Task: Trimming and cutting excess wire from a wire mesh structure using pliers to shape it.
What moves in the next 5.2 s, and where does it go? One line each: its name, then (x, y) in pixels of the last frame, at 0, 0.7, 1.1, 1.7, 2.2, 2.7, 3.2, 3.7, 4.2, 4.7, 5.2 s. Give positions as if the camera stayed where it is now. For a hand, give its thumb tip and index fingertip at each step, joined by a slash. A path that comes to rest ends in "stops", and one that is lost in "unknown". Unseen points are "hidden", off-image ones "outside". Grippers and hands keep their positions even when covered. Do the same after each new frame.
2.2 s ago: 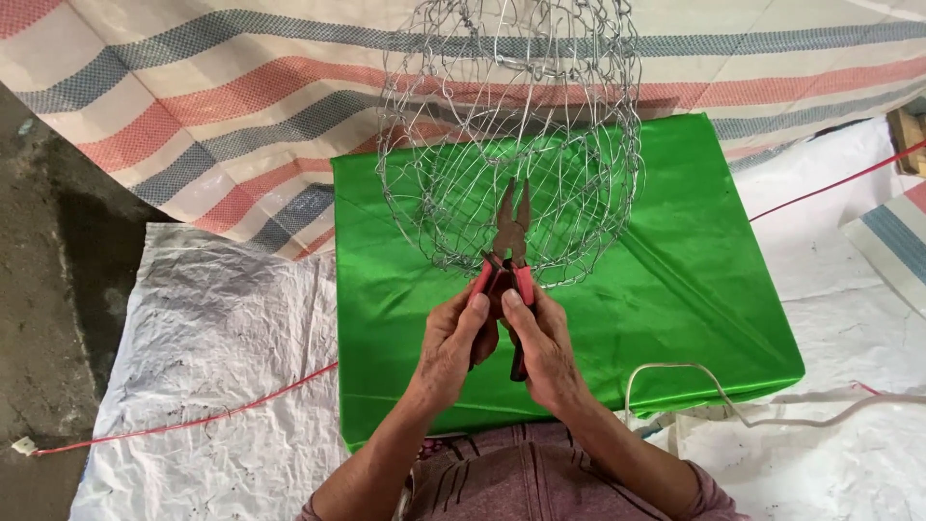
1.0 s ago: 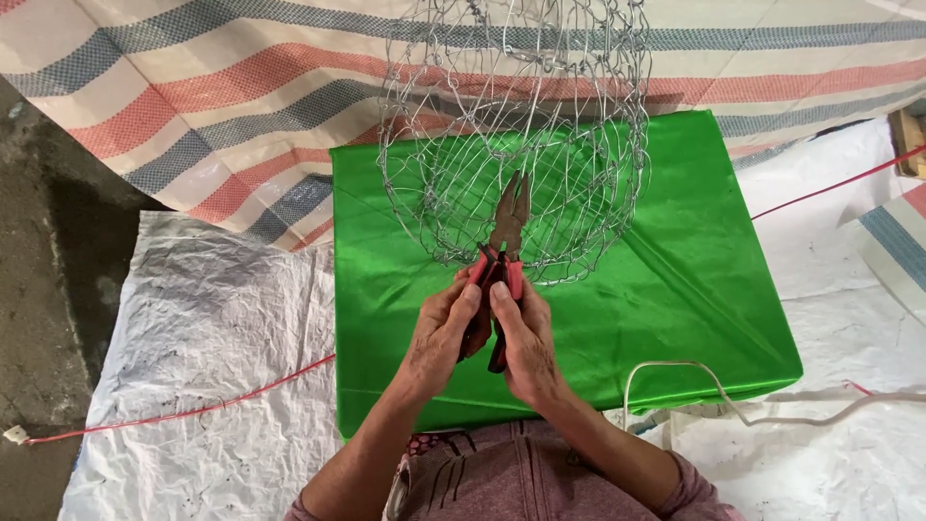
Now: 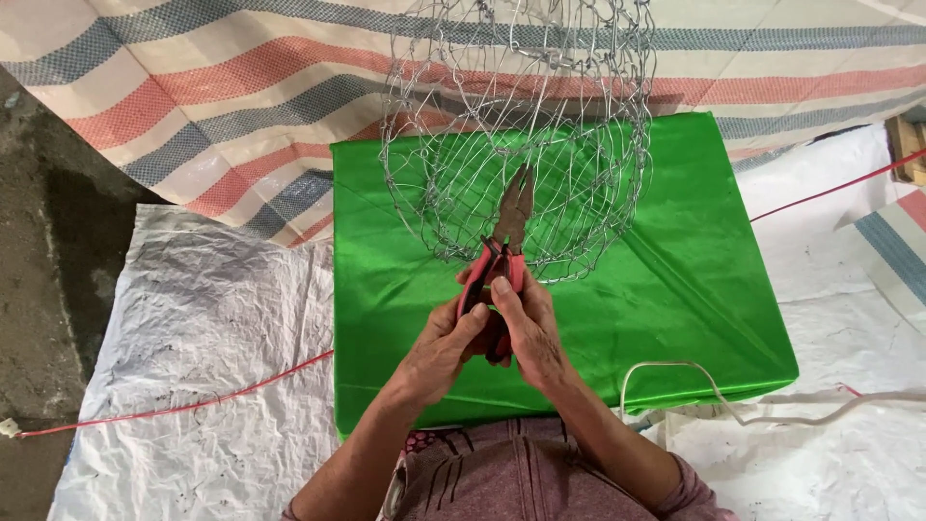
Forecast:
red and black pliers: (503, 252) (501, 253) (503, 254) (511, 261) (503, 264) (495, 263) (497, 265) (519, 279) (523, 278) (529, 272) (529, 270)
left hand: (488, 302)/(505, 313) (445, 270)/(506, 297) (448, 266)/(511, 271) (505, 299)/(512, 319) (497, 299)/(489, 332) (487, 301)/(479, 325) (463, 295)/(508, 298) (519, 315)/(516, 361) (541, 307)/(542, 362) (532, 301)/(537, 346) (504, 300)/(537, 342)
right hand: (501, 273)/(473, 269) (509, 267)/(482, 280) (513, 262)/(474, 277) (509, 282)/(471, 275) (499, 297)/(459, 292) (486, 295)/(467, 320) (488, 292)/(468, 305) (518, 300)/(510, 334) (518, 294)/(518, 333) (528, 288)/(519, 318) (528, 292)/(520, 320)

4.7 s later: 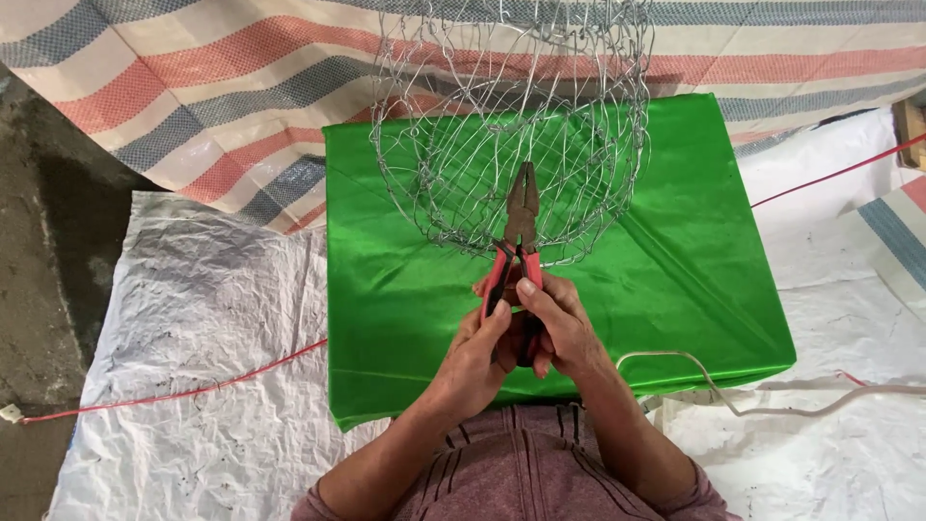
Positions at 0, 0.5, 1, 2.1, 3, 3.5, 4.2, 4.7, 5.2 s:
red and black pliers: (517, 252) (518, 250) (518, 242) (522, 230) (518, 226) (524, 295) (563, 256) (493, 243) (420, 170)
left hand: (519, 281)/(524, 326) (493, 281)/(526, 323) (524, 272)/(527, 319) (498, 264)/(548, 295) (510, 260)/(536, 295) (522, 344)/(543, 338) (572, 314)/(587, 312) (515, 298)/(524, 261) (459, 219)/(452, 186)
right hand: (515, 267)/(508, 298) (516, 272)/(509, 301) (515, 264)/(515, 297) (518, 256)/(515, 285) (512, 247)/(506, 279) (528, 332)/(512, 330) (649, 219)/(611, 212) (663, 101)/(664, 88) (650, 41)/(637, 43)

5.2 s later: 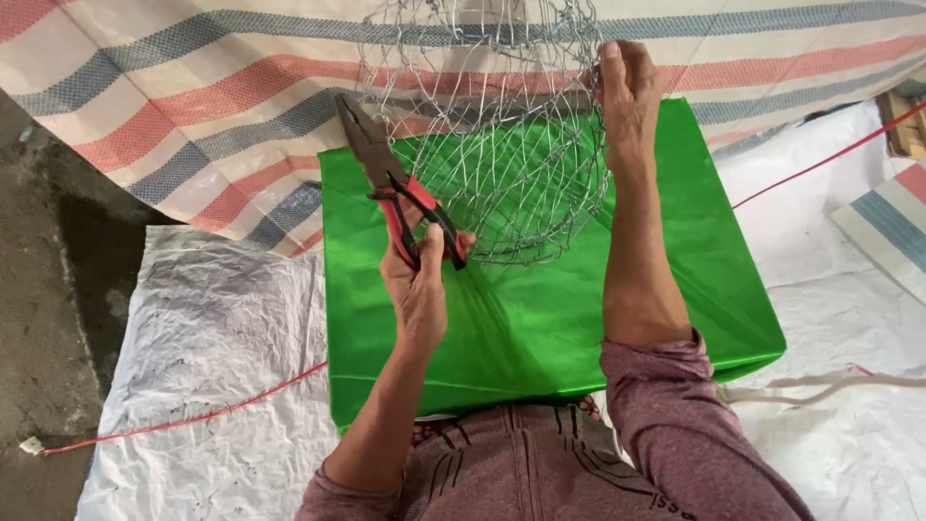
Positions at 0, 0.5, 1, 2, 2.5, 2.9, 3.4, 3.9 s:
red and black pliers: (395, 187) (327, 171) (313, 126) (503, 263) (508, 260) (507, 259) stops
wire mesh basket: (482, 116) (469, 115) (500, 128) stops
left hand: (437, 230)/(428, 200) (389, 214)/(393, 182) (359, 176)/(369, 153) (506, 313)/(520, 313) (516, 301)/(529, 320) (511, 298)/(532, 303) (508, 301)/(523, 290) (483, 286)/(518, 288)
right hand: (610, 48)/(599, 51) (622, 35)/(605, 35) (637, 121)/(634, 103) (512, 290)/(499, 284) (520, 276)/(505, 274) (520, 272)/(504, 273) (511, 274)/(500, 274) (511, 272)/(498, 268)

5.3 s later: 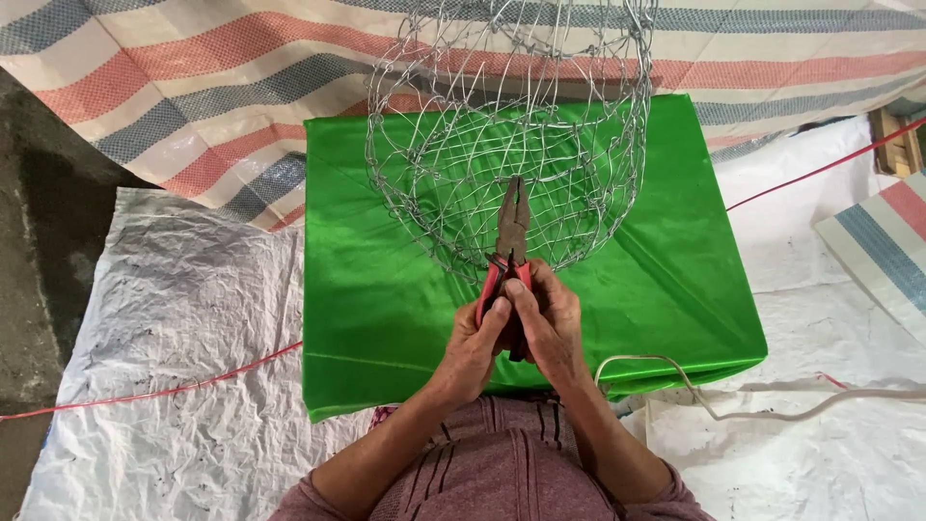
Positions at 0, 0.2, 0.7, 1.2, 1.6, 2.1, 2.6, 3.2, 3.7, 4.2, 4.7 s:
red and black pliers: (508, 263) (510, 257) (513, 248) (511, 247) (511, 247) (511, 256) (509, 255) (512, 263) (520, 241) stops
left hand: (505, 296)/(502, 339) (502, 288)/(510, 323) (499, 286)/(517, 305) (498, 284)/(514, 308) (501, 285)/(519, 309) (489, 285)/(529, 286) (491, 275)/(522, 308) (503, 295)/(531, 292) (493, 271)/(519, 286) (503, 275)/(534, 292) (504, 274)/(532, 278)
right hand: (509, 280)/(502, 288) (510, 270)/(503, 276) (512, 263)/(502, 273) (514, 263)/(503, 274) (519, 266)/(507, 274) (519, 268)/(505, 278) (513, 270)/(501, 276) (516, 274)/(501, 280) (533, 255)/(513, 258) stops

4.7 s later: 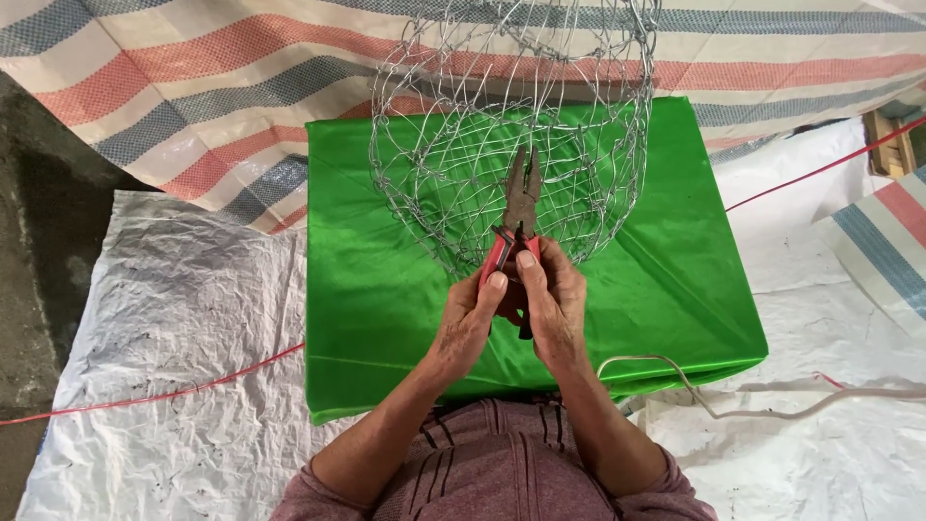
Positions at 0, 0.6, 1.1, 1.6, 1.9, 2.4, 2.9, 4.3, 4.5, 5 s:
red and black pliers: (517, 237) (508, 238) (512, 239) (506, 249) (510, 250) (522, 320) (539, 365) (600, 278) stops
left hand: (502, 271)/(530, 276) (488, 273)/(521, 278) (506, 282)/(526, 284) (497, 288)/(517, 292) (497, 289)/(516, 293) (510, 372)/(520, 379) (522, 416)/(524, 427) (575, 324)/(587, 354) (572, 310)/(595, 343) (619, 292)/(627, 294)
right hand: (525, 250)/(513, 259) (508, 256)/(500, 263) (519, 255)/(504, 267) (512, 268)/(498, 275) (510, 267)/(500, 277) (540, 334)/(520, 336) (549, 399)/(537, 374) (622, 321)/(622, 295) (626, 319)/(622, 294) (625, 304)/(616, 280)

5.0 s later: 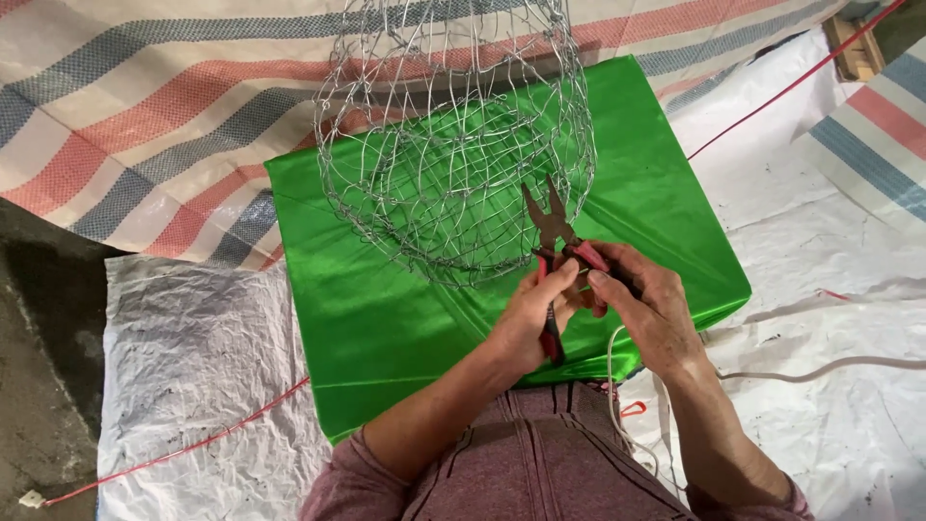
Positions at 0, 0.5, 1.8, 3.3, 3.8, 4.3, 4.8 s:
left hand: (579, 263)/(590, 262) (593, 242)/(606, 256) (579, 248)/(595, 266) (546, 259)/(600, 255) stops
right hand: (587, 273)/(576, 251) (593, 267)/(579, 255) (586, 280)/(572, 255) (588, 268)/(571, 296) (570, 273)/(574, 297) (574, 279)/(570, 293) (575, 274)/(578, 289)

